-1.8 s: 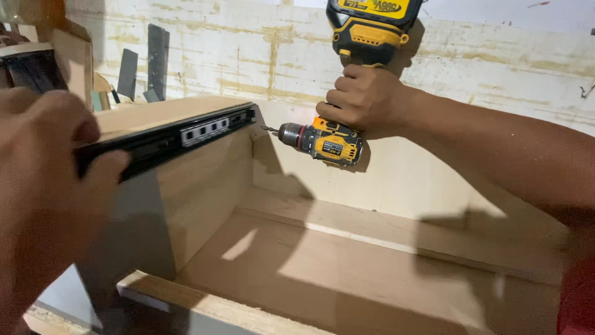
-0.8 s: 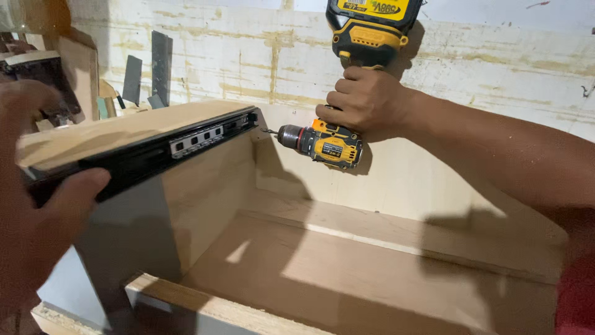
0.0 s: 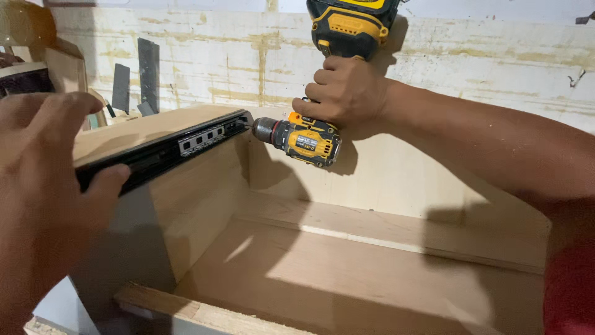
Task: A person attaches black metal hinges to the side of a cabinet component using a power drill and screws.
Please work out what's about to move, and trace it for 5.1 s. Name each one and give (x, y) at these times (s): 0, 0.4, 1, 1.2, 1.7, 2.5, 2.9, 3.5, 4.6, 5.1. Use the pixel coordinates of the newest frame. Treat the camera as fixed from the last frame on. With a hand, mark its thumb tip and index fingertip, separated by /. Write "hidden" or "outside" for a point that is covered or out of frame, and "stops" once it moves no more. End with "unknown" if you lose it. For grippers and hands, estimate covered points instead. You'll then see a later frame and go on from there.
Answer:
yellow and black cordless drill: (333, 86) (329, 88) (329, 85) (329, 85) (321, 74) (322, 70) (323, 70) (321, 63) (350, 49) (329, 20)
left hand: (123, 177)/(98, 112) (138, 169)/(114, 116) (135, 166)/(127, 120) (135, 166)/(130, 121) (137, 164)/(133, 125) (134, 162)/(137, 131) (164, 169)/(144, 126) (247, 136)/(243, 131) (67, 185)/(80, 186) unknown
right hand: (311, 116)/(303, 109) (305, 123)/(299, 117) (303, 123)/(300, 115) (305, 120)/(300, 113) (299, 101)/(306, 106) (308, 99)/(313, 104) (310, 102)/(314, 104) (295, 107)/(303, 103) (330, 93)/(328, 85) (320, 47)/(318, 29)

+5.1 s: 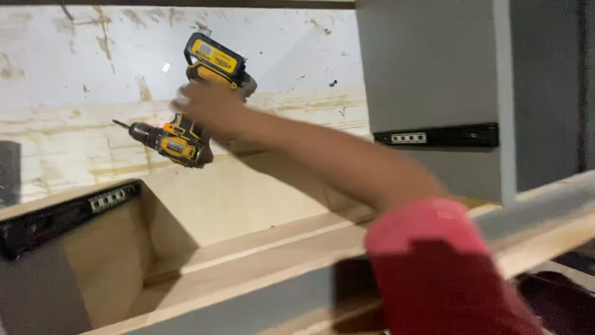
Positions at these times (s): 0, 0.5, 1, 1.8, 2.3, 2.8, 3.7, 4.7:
yellow and black cordless drill: (197, 106) (196, 113) (196, 113) (193, 117) (268, 66) (406, 150) (309, 123) (323, 116)
right hand: (196, 122)/(190, 111) (423, 132)/(426, 99) (482, 142)/(486, 122) (482, 132)/(485, 121) (441, 110)/(472, 44) (410, 191)/(369, 134) (409, 140)/(414, 101) (475, 114)/(490, 100)

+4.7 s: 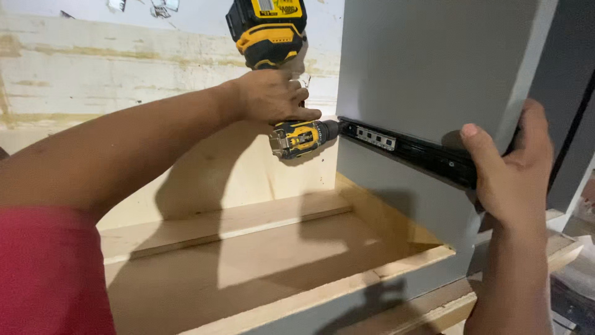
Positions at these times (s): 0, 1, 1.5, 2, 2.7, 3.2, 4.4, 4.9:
yellow and black cordless drill: (282, 79) (283, 85) (283, 85) (286, 86) (284, 85) (280, 85) (275, 78) (261, 74)
left hand: (295, 114)/(320, 117) (286, 119)/(312, 120) (289, 119)/(313, 121) (289, 109)/(294, 109) (285, 111)/(294, 110) (284, 114)/(293, 111) (281, 108)/(292, 107) (269, 104)/(278, 103)
right hand: (471, 130)/(493, 113) (472, 130)/(496, 105) (474, 130)/(496, 109) (472, 130)/(495, 109) (478, 126)/(509, 98) (501, 127)/(520, 112) (353, 130)/(350, 132) (337, 113)/(332, 118)

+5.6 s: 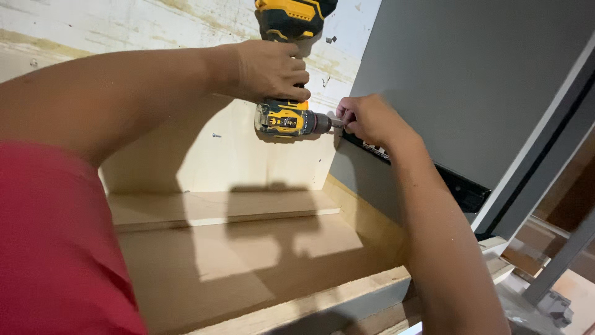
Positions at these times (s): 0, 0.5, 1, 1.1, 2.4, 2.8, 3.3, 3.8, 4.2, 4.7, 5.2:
yellow and black cordless drill: (290, 65) (294, 64) (295, 62) (295, 62) (293, 73) (292, 75) (295, 86) (296, 87) (298, 89) stops
left hand: (284, 95)/(303, 98) (290, 96)/(309, 96) (306, 86)/(314, 90) (306, 83)/(315, 88) (306, 84)/(311, 85) (295, 93)/(305, 88) (300, 106)/(307, 104) (299, 109)/(309, 106) stops
right hand: (357, 129)/(343, 127) (361, 128)/(344, 124) (368, 125)/(344, 118) (365, 125)/(344, 119) (383, 152)/(382, 154) (387, 154)/(383, 155) (378, 154)/(381, 149) (380, 155)/(382, 151) stops

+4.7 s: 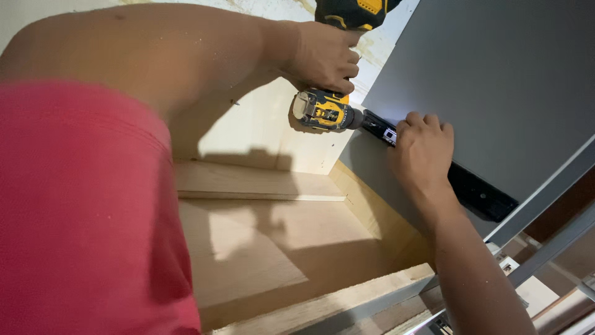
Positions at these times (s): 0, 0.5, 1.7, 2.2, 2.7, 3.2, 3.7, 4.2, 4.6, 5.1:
yellow and black cordless drill: (336, 65) (337, 66) (338, 66) (338, 67) (338, 67) (338, 67) (344, 56) (343, 51) stops
left hand: (329, 88)/(344, 88) (332, 89)/(345, 88) (335, 91)/(345, 89) (332, 90)/(347, 90) (333, 88)/(345, 89) (336, 87)/(344, 88) (340, 85)/(345, 84) (342, 84)/(346, 82) (334, 89)/(340, 86) (331, 79)/(336, 84)
right hand: (409, 149)/(407, 147) (407, 150)/(406, 147) (408, 148)/(407, 148) (402, 149)/(404, 142) (405, 147)/(405, 143) (399, 152)/(406, 144) (239, 168)/(258, 167) (245, 146)/(259, 142) (527, 169)/(529, 174) (566, 170)/(550, 154)

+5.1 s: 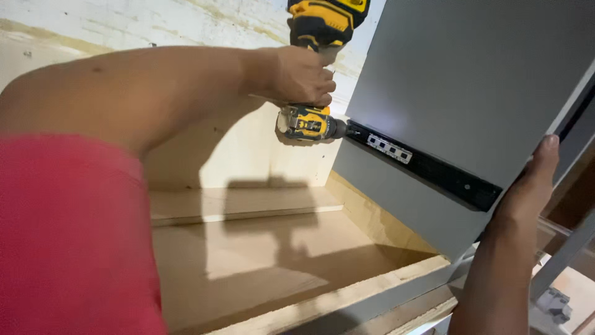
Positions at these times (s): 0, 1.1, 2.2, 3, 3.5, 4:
yellow and black cordless drill: (314, 71) (316, 68) (303, 43) (299, 46) stops
left hand: (310, 95)/(315, 99) (320, 86)/(331, 87) (308, 65)/(325, 67) (305, 62)/(321, 69) stops
right hand: (549, 149)/(536, 136) (376, 204)/(376, 201) (376, 114)/(369, 113) (372, 113)/(368, 114) (373, 113)/(364, 115) (385, 155)/(393, 147)

